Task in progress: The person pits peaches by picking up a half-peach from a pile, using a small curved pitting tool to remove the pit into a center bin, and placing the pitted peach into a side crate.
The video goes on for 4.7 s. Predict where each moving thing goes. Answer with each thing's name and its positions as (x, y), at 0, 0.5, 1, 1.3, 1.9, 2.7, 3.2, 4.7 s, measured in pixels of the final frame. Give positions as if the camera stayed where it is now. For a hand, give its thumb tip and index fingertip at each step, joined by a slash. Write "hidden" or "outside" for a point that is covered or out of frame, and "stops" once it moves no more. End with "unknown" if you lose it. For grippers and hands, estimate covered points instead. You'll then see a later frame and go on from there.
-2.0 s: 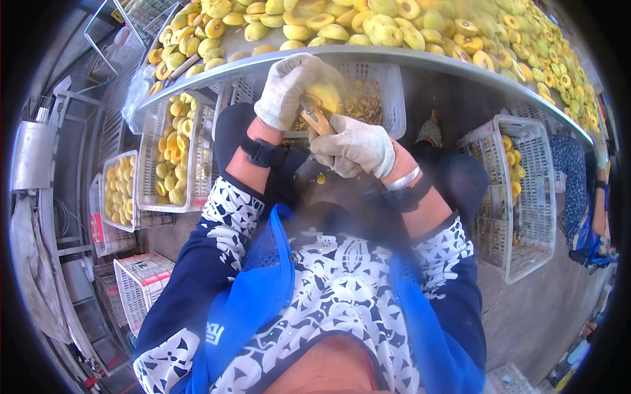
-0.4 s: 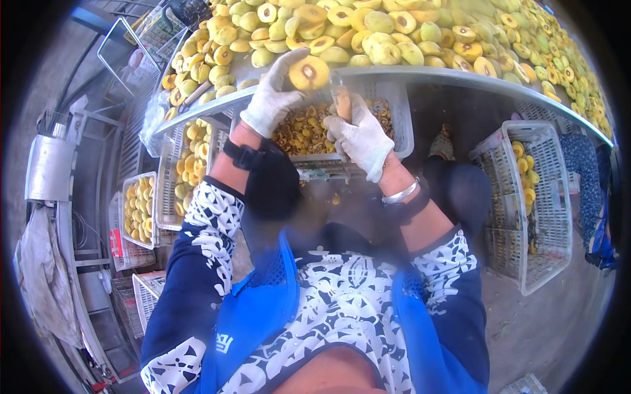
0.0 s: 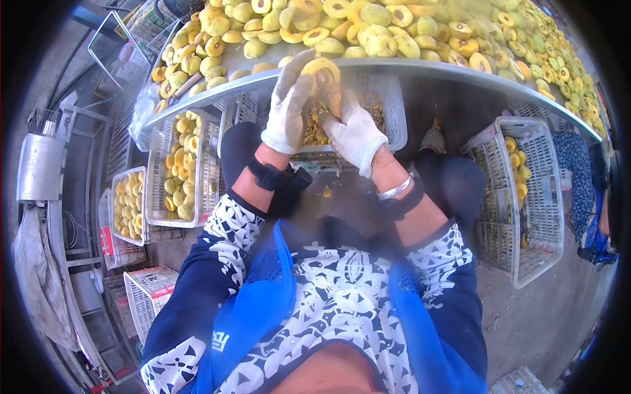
wooden-handled pitting tool: (333, 99) (318, 113) (316, 131) (309, 131) (341, 116) (343, 121) (355, 110) (340, 101)
yellow peach half: (320, 76) (309, 90) (312, 108) (301, 99) hidden hidden hidden hidden
yellow peach half: hidden hidden hidden hidden hidden hidden (337, 34) (332, 78)
left hand: (306, 78)/(315, 58) (277, 63)/(309, 72) (280, 72)/(309, 93) (254, 66)/(299, 82) (170, 86)/(160, 80) (388, 52)/(391, 40) (336, 43)/(338, 24) (310, 56)/(333, 56)
right hand: (324, 116)/(334, 102) (319, 134)/(327, 119) (312, 160)/(314, 155) (311, 162)/(311, 158) (331, 134)/(332, 133) (330, 138)/(334, 136) (338, 128)/(343, 127) (336, 120)/(345, 109)

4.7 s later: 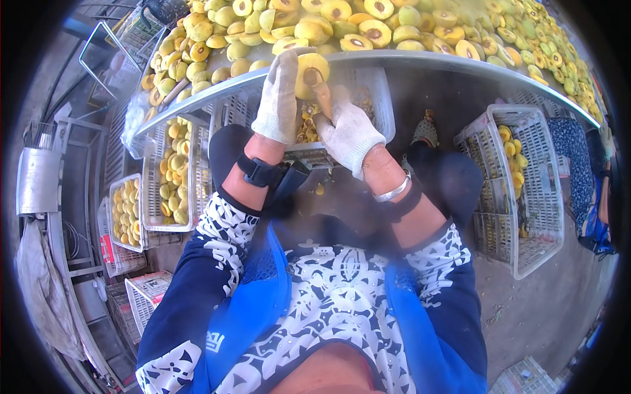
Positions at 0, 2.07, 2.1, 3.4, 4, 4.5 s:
wooden-handled pitting tool: (322, 98) (302, 132) (301, 132) (322, 107) (340, 87) (332, 92)
yellow peach half: (311, 75) (296, 105) (295, 106) hidden hidden hidden
yellow peach half: hidden hidden hidden (294, 46) (322, 57) (326, 67)
left hand: (287, 55)/(311, 53) (261, 66)/(295, 84) (261, 66)/(294, 85) (295, 47)/(285, 34) (312, 47)/(316, 37) (301, 48)/(321, 48)
right hand: (319, 117)/(329, 105) (301, 162)/(303, 159) (301, 163)/(302, 159) (310, 128)/(313, 121) (327, 102)/(337, 89) (327, 110)/(339, 98)

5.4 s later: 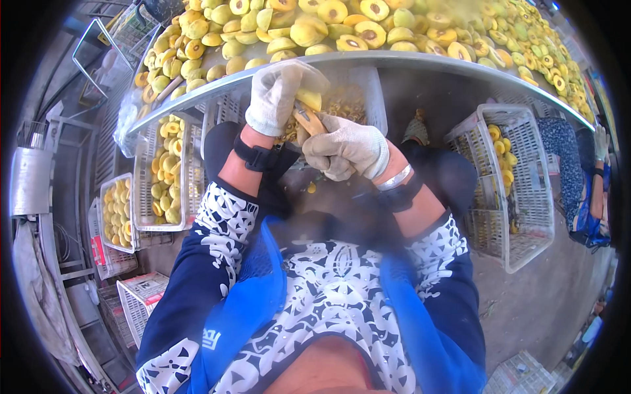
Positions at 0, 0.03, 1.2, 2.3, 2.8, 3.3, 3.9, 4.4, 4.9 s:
wooden-handled pitting tool: (309, 120) (308, 120) (310, 89) (323, 92) (339, 81) (328, 89) (326, 91) (337, 80) (329, 74)
yellow peach half: (309, 99) (308, 99) (264, 87) (300, 100) (298, 103) (191, 114) hidden hidden hidden
yellow peach half: (309, 32) (309, 32) (309, 32) (309, 32) (309, 32) (309, 32) (308, 26) (305, 37) (305, 45)
left hand: (296, 69)/(317, 82) (297, 70)/(317, 82) (248, 70)/(262, 64) (282, 81)/(301, 77) (282, 85)/(296, 80) (177, 111)/(175, 104) (317, 34)/(291, 22) (296, 51)/(299, 25) (306, 53)/(310, 33)
right hand: (308, 150)/(309, 142) (308, 150)/(308, 143) (297, 110)/(302, 105) (302, 92)/(303, 97) (318, 87)/(323, 89) (310, 102)/(317, 104) (314, 102)/(318, 101) (320, 92)/(326, 92) (313, 86)/(318, 87)

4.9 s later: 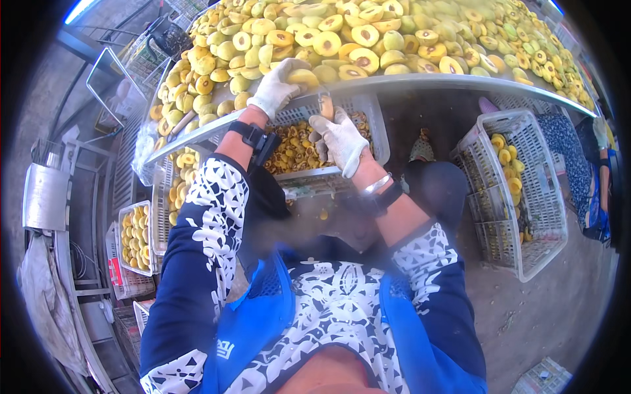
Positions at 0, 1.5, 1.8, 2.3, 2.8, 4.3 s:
wooden-handled pitting tool: (325, 105) (306, 128) (304, 129) (301, 134) (284, 148) (321, 121)
yellow peach half: (302, 80) (293, 104) (293, 102) (283, 106) (263, 120) hidden
left hand: (305, 86)/(307, 66) (266, 73)/(291, 83) (270, 68)/(293, 80) (266, 83)/(295, 95) (264, 92)/(292, 113) (324, 80)/(324, 68)
right hand: (312, 118)/(317, 119) (299, 149)/(306, 135) (302, 144)/(301, 124) (294, 157)/(296, 150) (284, 171)/(287, 170) (311, 146)/(313, 137)

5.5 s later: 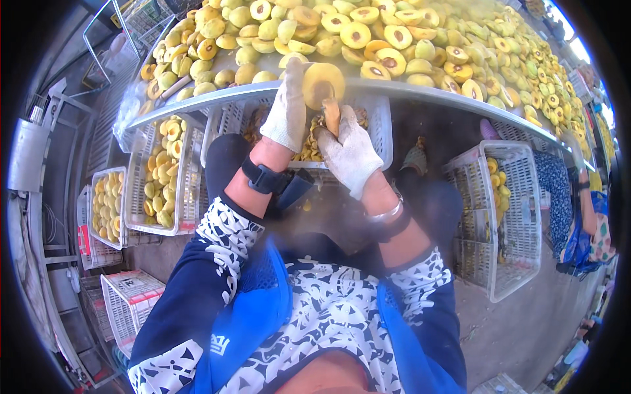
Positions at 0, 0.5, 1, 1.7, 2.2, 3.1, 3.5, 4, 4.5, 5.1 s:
wooden-handled pitting tool: (331, 115) (323, 120) (318, 137) (309, 153) (303, 148) (361, 126) (388, 119) (399, 109) (361, 108) (346, 114)
yellow peach half: (322, 85) (316, 92) (311, 107) (312, 130) (297, 109) hidden hidden hidden hidden hidden
yellow peach half: (375, 71) (375, 71) (375, 71) (375, 71) (375, 71) (375, 71) (375, 71) (369, 74) (363, 78) (346, 86)
left hand: (291, 63)/(317, 68) (289, 69)/(311, 72) (293, 80)/(310, 86) (287, 88)/(318, 109) (266, 73)/(303, 87) (171, 85)/(169, 76) (371, 64)/(371, 52) (376, 72)/(375, 56) (341, 56)/(354, 61) (327, 65)/(344, 62)
right hand: (320, 131)/(331, 118) (322, 143)/(328, 134) (309, 157)/(310, 158) (306, 178)/(309, 178) (304, 175)/(306, 176) (349, 140)/(346, 142) (370, 125)/(367, 123) (380, 117)/(382, 115) (348, 122)/(357, 112) (333, 127)/(343, 116)

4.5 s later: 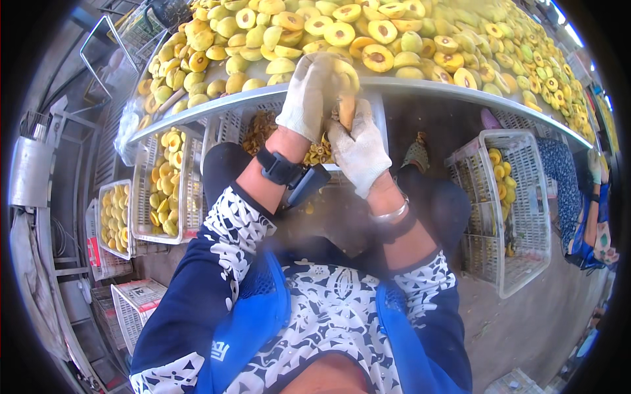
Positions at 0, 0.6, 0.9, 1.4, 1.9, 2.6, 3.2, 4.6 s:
wooden-handled pitting tool: (346, 108) (332, 115) (330, 117) (312, 132) (305, 143) (281, 169) (263, 186) hidden
yellow peach half: (344, 78) (325, 87) (324, 90) (305, 105) (293, 116) (270, 145) (258, 170) (213, 178)
left hand: (320, 58)/(336, 62) (304, 69)/(323, 64) (303, 72)/(322, 67) (272, 69)/(308, 84) (251, 92)/(291, 97) (232, 117)/(269, 128) (224, 144)/(255, 161) (183, 165)/(200, 164)
right hand: (333, 124)/(342, 113) (319, 130)/(329, 118) (317, 133)/(327, 123) (306, 150)/(311, 132) (295, 166)/(295, 153) (279, 193)/(274, 182) (264, 210)/(267, 209) (327, 150)/(329, 145)

